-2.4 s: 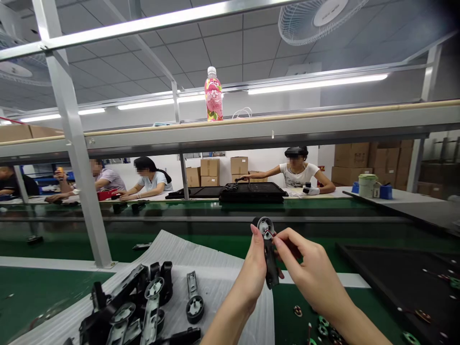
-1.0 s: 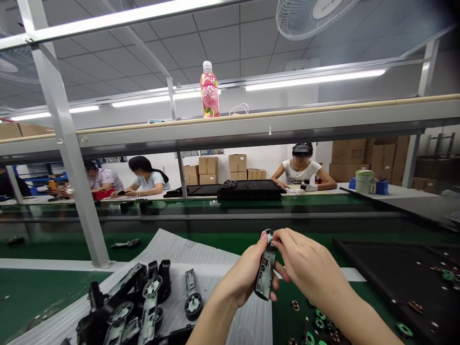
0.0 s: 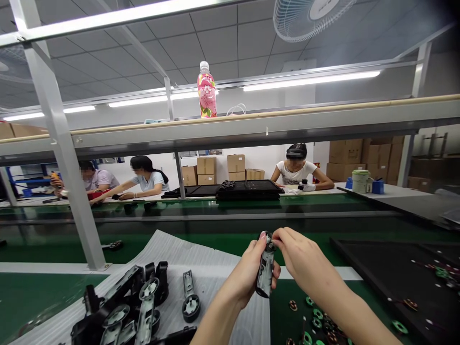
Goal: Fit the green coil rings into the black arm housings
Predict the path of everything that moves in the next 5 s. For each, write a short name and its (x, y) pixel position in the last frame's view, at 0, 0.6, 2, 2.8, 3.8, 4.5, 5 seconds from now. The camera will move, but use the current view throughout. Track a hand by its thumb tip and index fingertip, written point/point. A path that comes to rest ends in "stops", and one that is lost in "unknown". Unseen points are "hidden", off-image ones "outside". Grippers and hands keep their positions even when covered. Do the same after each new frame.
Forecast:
right hand: (281, 240)/(277, 249) (281, 249)/(272, 255) (275, 242)/(271, 247) (278, 235)/(277, 242) (273, 239)/(270, 246) (278, 231)/(276, 237) (280, 233)/(278, 239)

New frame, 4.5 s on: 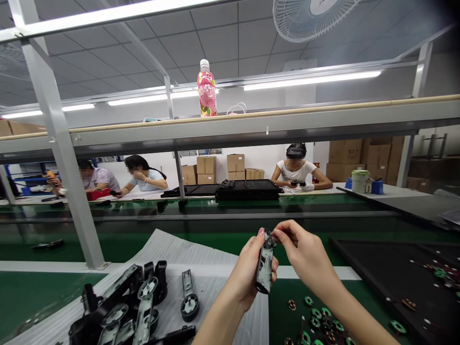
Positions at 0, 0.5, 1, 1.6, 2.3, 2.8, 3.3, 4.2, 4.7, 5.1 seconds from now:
black arm housing: (264, 263) (262, 259) (260, 259) (255, 256) (241, 241) (244, 244) (254, 250) (265, 251) (273, 266) (268, 247)
green coil ring with wires: hidden hidden hidden hidden hidden hidden (271, 230) (269, 232) (274, 236) (277, 239)
left hand: (267, 229)/(271, 242) (263, 228)/(266, 243) (261, 228)/(265, 243) (254, 223)/(261, 241) (259, 236)/(250, 231) (262, 228)/(252, 231) (241, 216)/(263, 232) (250, 223)/(261, 230) (279, 238)/(281, 251) (277, 244)/(277, 230)
right hand: (277, 231)/(275, 237) (279, 233)/(276, 239) (271, 237)/(269, 244) (272, 245)/(267, 249) (276, 236)/(276, 245) (270, 241)/(267, 249) (280, 232)/(276, 238) (276, 237)/(274, 244) (286, 246)/(286, 257) (280, 238)/(281, 249)

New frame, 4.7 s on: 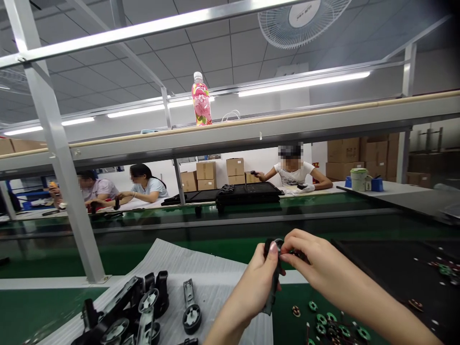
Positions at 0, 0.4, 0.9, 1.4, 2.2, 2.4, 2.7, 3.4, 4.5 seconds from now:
black arm housing: (272, 272) (267, 252) (260, 252) (261, 255) (263, 249) (263, 248) (263, 249) (264, 251) hidden
left hand: (277, 242)/(280, 256) (275, 249)/(276, 235) (264, 251)/(267, 230) (266, 258)/(273, 238) (275, 251)/(271, 240) (275, 251)/(272, 241) (275, 251)/(272, 242) (274, 260)/(269, 253) (229, 247)/(231, 240)
right hand: (285, 250)/(285, 262) (279, 243)/(280, 253) (278, 243)/(272, 244) (274, 244)/(272, 248) (270, 244)/(265, 234) (270, 240)/(264, 232) (270, 242)/(264, 231) (269, 248)/(263, 240) unknown

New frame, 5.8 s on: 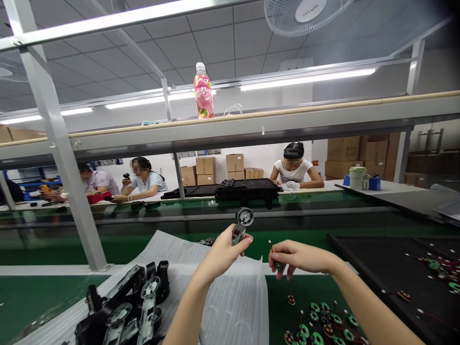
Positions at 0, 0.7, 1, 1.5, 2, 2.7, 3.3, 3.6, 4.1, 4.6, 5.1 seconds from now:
black arm housing: (241, 228) (247, 235) (250, 237) (233, 223) (251, 232) (256, 227) (265, 231) (263, 231) (257, 231) stops
green coil ring with wires: (278, 265) (273, 247) (274, 245) (264, 238) (275, 227) (279, 233) (285, 232) (283, 231) (275, 229) (276, 230) (285, 224)
left hand: (254, 238)/(248, 240) (255, 251)/(254, 249) (261, 255)/(259, 247) (255, 225)/(243, 229) (241, 219)/(260, 230) (254, 225)/(261, 236) (265, 234)/(269, 243) (265, 237)/(267, 241) (256, 236)/(261, 239) (254, 235)/(260, 237) (261, 232)/(260, 231)
right hand: (269, 255)/(274, 270) (263, 246)/(268, 258) (264, 244)/(264, 255) (255, 235)/(258, 249) (266, 224)/(268, 232) (267, 228)/(266, 231) (275, 232)/(277, 239) (272, 231)/(274, 238) (272, 231)/(268, 231) (272, 230)/(268, 230) (276, 222)/(276, 224)

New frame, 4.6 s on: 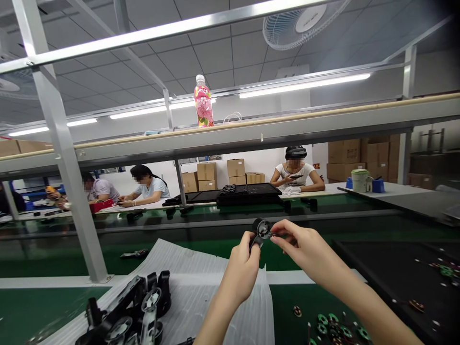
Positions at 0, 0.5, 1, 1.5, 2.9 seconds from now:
green coil ring with wires: (279, 237) (288, 230) (282, 238) stops
right hand: (274, 237)/(271, 237) (278, 228)/(278, 231) (273, 240)/(268, 237) (274, 233)/(273, 238) (276, 235)/(280, 243)

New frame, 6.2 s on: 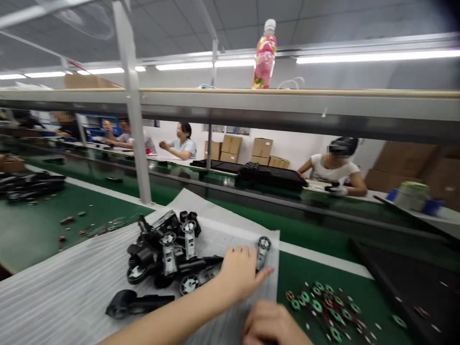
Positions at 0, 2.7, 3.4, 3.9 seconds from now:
black arm housing: (262, 253) (270, 260) (270, 260) (265, 252)
green coil ring with wires: hidden (302, 263) (290, 275) (301, 278)
left hand: (269, 265)/(254, 254) (282, 259)/(274, 253) (280, 272)/(271, 260) (279, 261)/(269, 251)

